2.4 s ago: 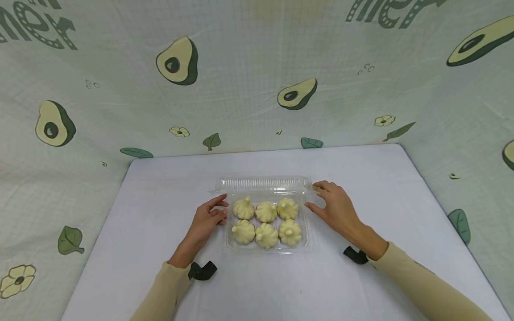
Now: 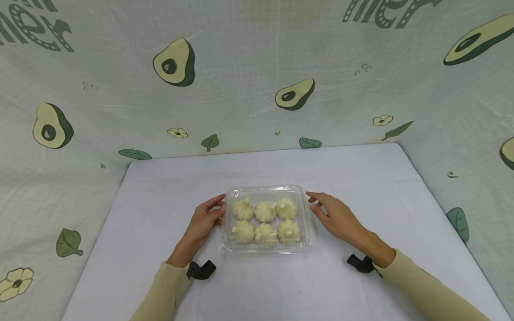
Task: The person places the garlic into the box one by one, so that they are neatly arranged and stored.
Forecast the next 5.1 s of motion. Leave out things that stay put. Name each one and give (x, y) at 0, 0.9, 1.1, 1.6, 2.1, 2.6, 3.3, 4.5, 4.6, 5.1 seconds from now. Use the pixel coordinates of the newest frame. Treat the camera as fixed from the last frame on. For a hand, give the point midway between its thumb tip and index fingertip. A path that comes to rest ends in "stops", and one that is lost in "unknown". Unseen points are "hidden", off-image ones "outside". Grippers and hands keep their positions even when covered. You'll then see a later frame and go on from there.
clear plastic clamshell box of garlic: (266, 219) (264, 209) (263, 205) (262, 201) (262, 199) stops
left hand: (224, 203) (224, 194) (223, 192) (223, 188) (223, 185) (223, 185) (221, 208) (228, 233) stops
right hand: (311, 202) (308, 226) (309, 231) (305, 233) (302, 231) (301, 231) (301, 230) (302, 228) stops

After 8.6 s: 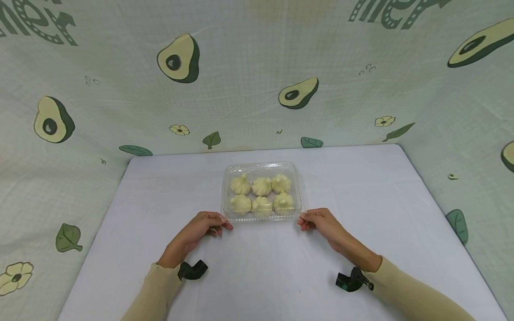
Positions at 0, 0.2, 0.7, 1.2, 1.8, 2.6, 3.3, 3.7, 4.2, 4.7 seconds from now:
right hand: (301, 223) (300, 223) (300, 225) (300, 225) (300, 225) (300, 226) (299, 227) (299, 227) (303, 225) (314, 218)

